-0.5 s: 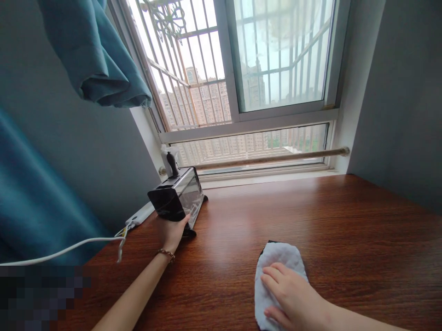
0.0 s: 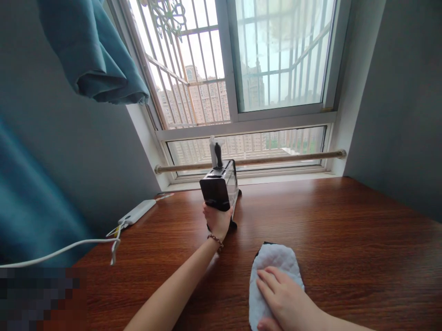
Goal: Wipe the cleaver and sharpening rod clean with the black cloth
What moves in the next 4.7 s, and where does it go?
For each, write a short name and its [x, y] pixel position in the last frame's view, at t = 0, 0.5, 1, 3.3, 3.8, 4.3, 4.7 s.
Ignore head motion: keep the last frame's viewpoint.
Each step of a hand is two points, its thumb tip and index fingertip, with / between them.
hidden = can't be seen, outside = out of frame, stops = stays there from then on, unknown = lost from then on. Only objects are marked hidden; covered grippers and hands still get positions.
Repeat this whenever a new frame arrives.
black knife block: [220, 193] [256, 191] [257, 190] [257, 193] stops
cleaver with white-wrapped handle: [213, 153] [213, 153] [213, 153] [257, 207] [284, 252] [284, 250] [274, 254]
black and pale grey cloth: [275, 283] [277, 281] [286, 220] [308, 230] [326, 234] [367, 213] [308, 242]
left hand: [230, 207]/[208, 202] [268, 205]/[242, 200] [250, 195]/[244, 193] [239, 225]/[231, 211] [277, 269]/[280, 291] [284, 286]/[272, 288] [284, 294]/[273, 293]
right hand: [258, 329]/[257, 284] [257, 316]/[259, 279] [300, 203]/[294, 204] [310, 212]/[306, 210] [321, 216]/[319, 214] [371, 212]/[366, 220] [302, 249]/[296, 232]

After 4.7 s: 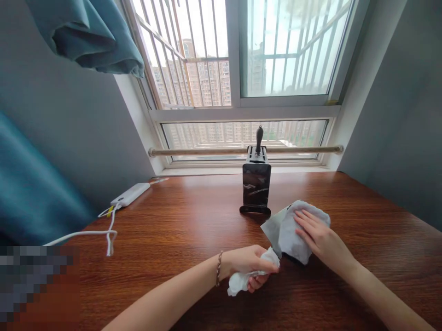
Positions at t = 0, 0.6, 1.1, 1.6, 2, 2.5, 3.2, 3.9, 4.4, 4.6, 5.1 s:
cleaver with white-wrapped handle: [271, 239] [275, 244] [278, 244] [277, 245] [275, 244] [276, 243] [275, 227] [273, 225] [273, 225] [268, 218] [287, 237]
black and pale grey cloth: [302, 230] [317, 225] [302, 221] [289, 218] [296, 221] [294, 211] [318, 206] [290, 221] [308, 199] [309, 198] [332, 190]
left hand: [278, 275]/[267, 273] [278, 276]/[272, 273] [279, 276]/[272, 274] [279, 281]/[272, 276] [278, 280]/[270, 275] [278, 277]/[270, 274] [272, 266]/[271, 262] [275, 262]/[272, 260] [260, 228]/[270, 256] [251, 226]/[262, 252] [266, 250]/[279, 278]
right hand: [296, 235]/[291, 221] [314, 222]/[306, 215] [313, 230]/[307, 223] [290, 216]/[289, 206] [286, 223]/[286, 210] [293, 212]/[294, 203] [316, 194]/[305, 198] [290, 215]/[285, 213] [313, 194]/[310, 191] [315, 194]/[313, 189] unknown

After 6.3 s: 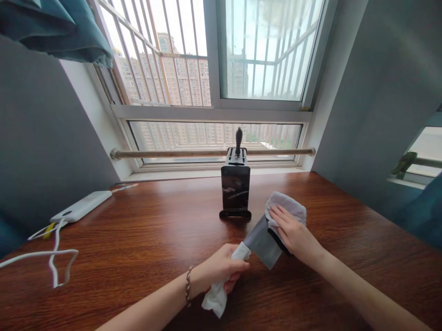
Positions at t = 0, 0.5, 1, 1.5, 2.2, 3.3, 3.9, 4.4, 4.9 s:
cleaver with white-wrapped handle: [256, 245] [253, 244] [260, 245] [264, 245] [268, 252] [267, 257] [266, 256] [259, 244] [253, 231]
black and pale grey cloth: [285, 217] [279, 225] [289, 214] [314, 199] [304, 206] [298, 226] [296, 224] [304, 225] [288, 224]
left hand: [249, 268]/[246, 265] [248, 268]/[246, 265] [250, 270]/[246, 266] [249, 273]/[246, 267] [251, 277]/[247, 273] [251, 281]/[248, 277] [251, 279]/[247, 274] [250, 266]/[246, 264] [244, 255]/[235, 255]
right hand: [280, 226]/[269, 213] [273, 241]/[261, 226] [288, 210]/[283, 208] [320, 190]/[308, 193] [311, 194]/[302, 199] [290, 212]/[292, 218] [290, 212]/[288, 213] [294, 211]/[291, 211] [295, 210]/[292, 211]

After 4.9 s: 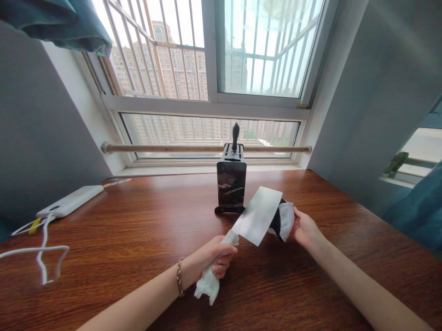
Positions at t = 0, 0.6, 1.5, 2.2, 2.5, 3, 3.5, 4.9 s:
cleaver with white-wrapped handle: [247, 227] [246, 225] [252, 237] [254, 226] [246, 233] [230, 228] hidden [211, 100]
black and pale grey cloth: [282, 220] [253, 254] [286, 216] [304, 203] [298, 220] [290, 255] [281, 258] [264, 275]
left hand: [238, 251]/[229, 250] [241, 250]/[237, 249] [241, 264]/[239, 261] [226, 247]/[228, 247] [200, 222]/[205, 224] [187, 209]/[201, 206] unknown
right hand: [290, 207]/[286, 208] [262, 241]/[255, 233] [285, 208]/[286, 206] [301, 195]/[297, 195] [288, 203]/[282, 209] [274, 228]/[269, 236] [272, 231]/[268, 238] [257, 256]/[253, 260]

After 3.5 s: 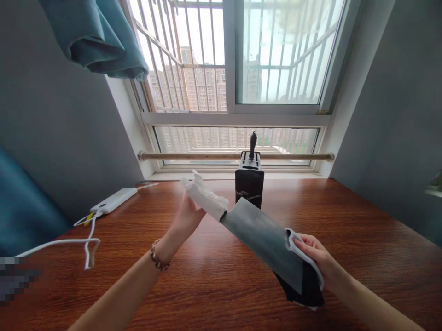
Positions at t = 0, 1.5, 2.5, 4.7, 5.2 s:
cleaver with white-wrapped handle: hidden [233, 116] [246, 133] hidden [253, 143]
black-handled sharpening rod: [253, 145] [253, 145] [253, 145] hidden [273, 71]
black and pale grey cloth: [303, 273] [285, 289] [285, 281] [284, 288] [291, 275]
right hand: [293, 242]/[288, 250] [276, 268]/[272, 271] [277, 267]/[274, 271] [275, 267]/[276, 271] [284, 246]/[276, 255]

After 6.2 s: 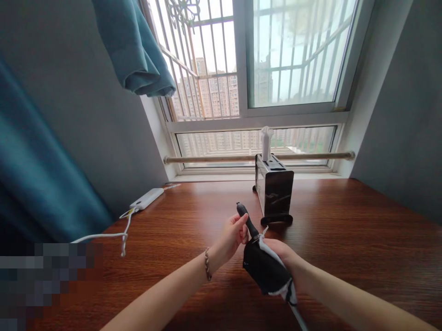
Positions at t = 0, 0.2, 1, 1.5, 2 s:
black-handled sharpening rod: [257, 240] [256, 240] [269, 273] stops
black and pale grey cloth: [268, 268] [272, 272] [271, 258] [275, 261] [276, 252]
left hand: [248, 216]/[245, 228] [251, 222]/[245, 231] [246, 229]/[244, 239] stops
right hand: [257, 241]/[254, 253] [259, 243]/[257, 255] [264, 247]/[260, 246] [264, 242]/[262, 249] [268, 234]/[267, 239]

